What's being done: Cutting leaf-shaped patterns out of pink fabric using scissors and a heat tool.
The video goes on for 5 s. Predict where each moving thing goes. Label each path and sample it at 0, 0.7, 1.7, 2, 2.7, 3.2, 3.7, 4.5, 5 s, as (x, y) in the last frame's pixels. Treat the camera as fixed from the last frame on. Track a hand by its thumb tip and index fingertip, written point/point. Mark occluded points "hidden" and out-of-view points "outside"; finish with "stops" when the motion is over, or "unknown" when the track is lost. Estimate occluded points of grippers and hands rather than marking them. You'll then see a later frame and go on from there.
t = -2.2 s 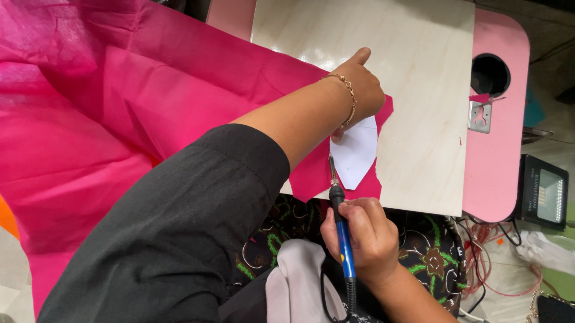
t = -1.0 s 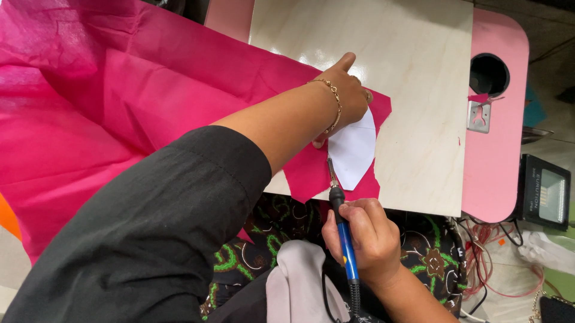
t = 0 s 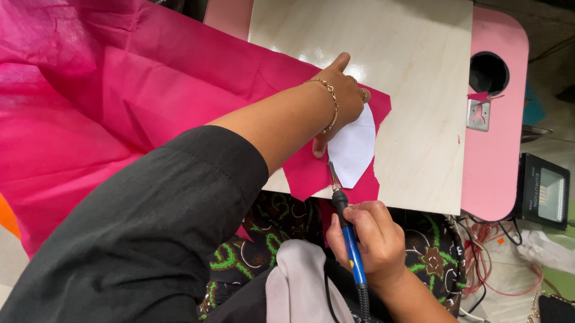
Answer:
blue and black soldering iron: (348, 231) (351, 234) (355, 236) (357, 237) (360, 241) (360, 241) (362, 241) (365, 243) (368, 248)
left hand: (311, 160)/(325, 122) (307, 160)/(326, 125) (312, 167)/(327, 125) (311, 168)/(333, 124) (310, 168)/(332, 125) (337, 157)/(332, 125) (322, 171)/(327, 128) stops
right hand: (337, 215)/(350, 216) (340, 216)/(352, 218) (344, 220)/(356, 222) (345, 222)/(358, 224) (348, 227)/(361, 227) (348, 226)/(361, 227) (350, 227)/(363, 227) (351, 228)/(363, 228) (353, 233)/(366, 233)

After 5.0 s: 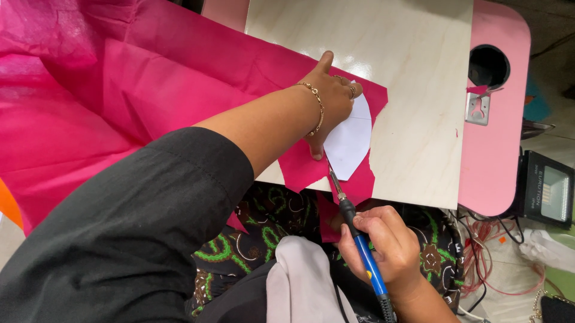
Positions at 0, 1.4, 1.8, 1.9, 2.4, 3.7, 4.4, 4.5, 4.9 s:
blue and black soldering iron: (359, 239) (457, 218) (440, 215) (433, 213) (429, 205) (379, 225) stops
left hand: (315, 164)/(329, 117) (332, 156)/(343, 104) (324, 152)/(343, 137) (325, 151)/(337, 145) (328, 156)/(333, 158) (323, 177)/(336, 156) stops
right hand: (346, 224)/(358, 224) (452, 220)/(461, 214) (433, 216)/(439, 204) (425, 213)/(430, 201) (414, 204)/(419, 194) (366, 208)/(381, 214) (359, 212)/(374, 213) stops

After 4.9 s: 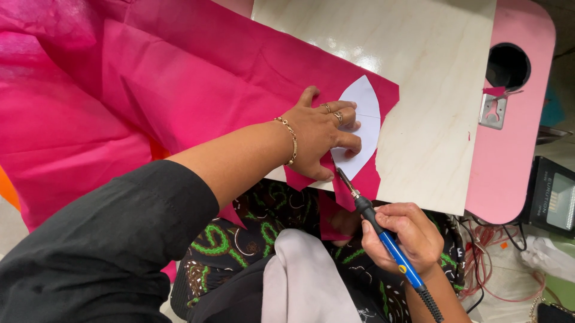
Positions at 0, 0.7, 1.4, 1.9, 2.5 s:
blue and black soldering iron: (380, 232) (381, 237) (384, 240) (386, 244) (387, 248)
right hand: (365, 218)/(382, 223) (366, 223)/(382, 226) (370, 228)/(385, 232) (371, 231)/(387, 235) (373, 235)/(389, 240)

